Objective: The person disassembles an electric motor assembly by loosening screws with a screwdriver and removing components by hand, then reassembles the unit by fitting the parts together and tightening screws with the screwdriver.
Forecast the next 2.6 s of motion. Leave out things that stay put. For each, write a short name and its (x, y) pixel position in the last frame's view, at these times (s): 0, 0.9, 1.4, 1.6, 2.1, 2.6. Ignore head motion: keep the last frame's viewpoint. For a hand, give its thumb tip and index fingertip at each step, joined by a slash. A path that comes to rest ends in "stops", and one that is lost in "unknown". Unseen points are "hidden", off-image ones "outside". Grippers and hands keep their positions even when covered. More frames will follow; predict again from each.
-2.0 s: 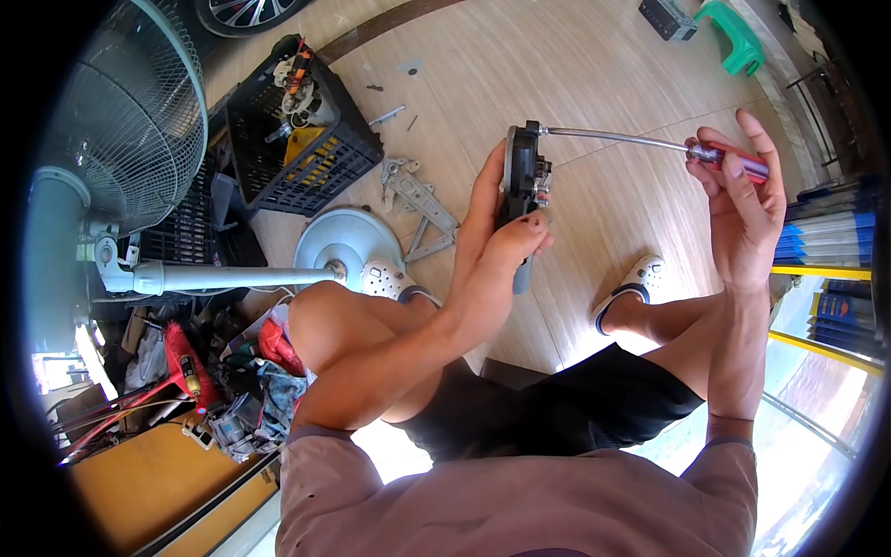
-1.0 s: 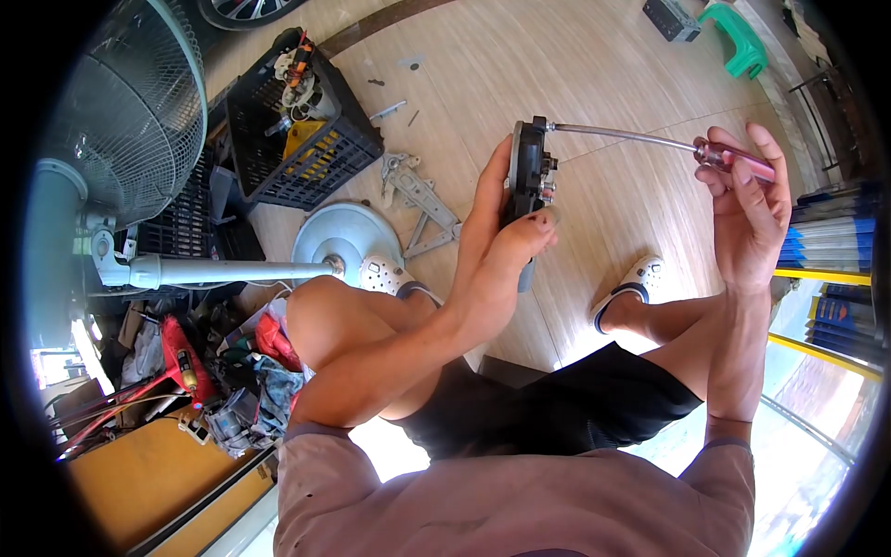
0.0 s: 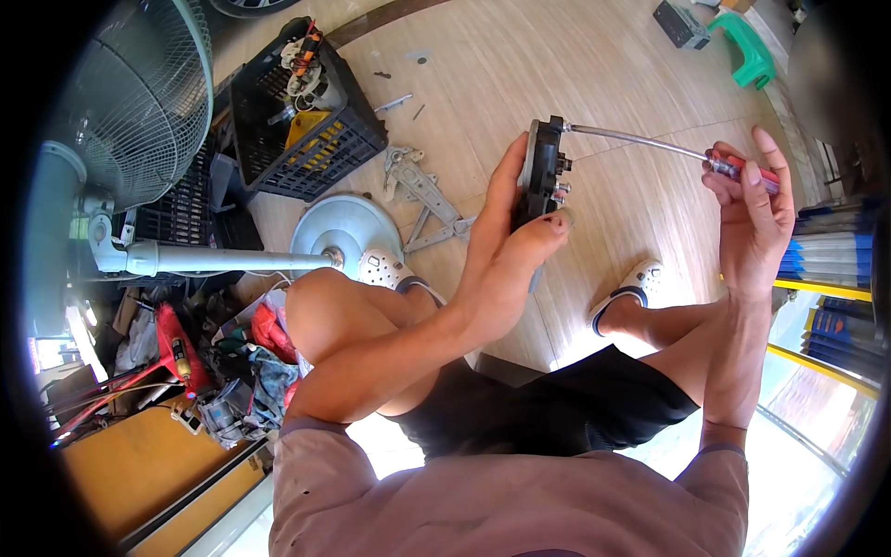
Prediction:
left hand: (551, 222)/(532, 145) (557, 223)/(526, 145) (548, 225)/(522, 140) (546, 230)/(517, 135) (548, 229)/(516, 137) (558, 244)/(516, 133)
right hand: (756, 172)/(750, 128) (756, 175)/(754, 127) (746, 175)/(744, 132) (748, 179)/(744, 154) (747, 173)/(727, 164) (769, 166)/(725, 184)

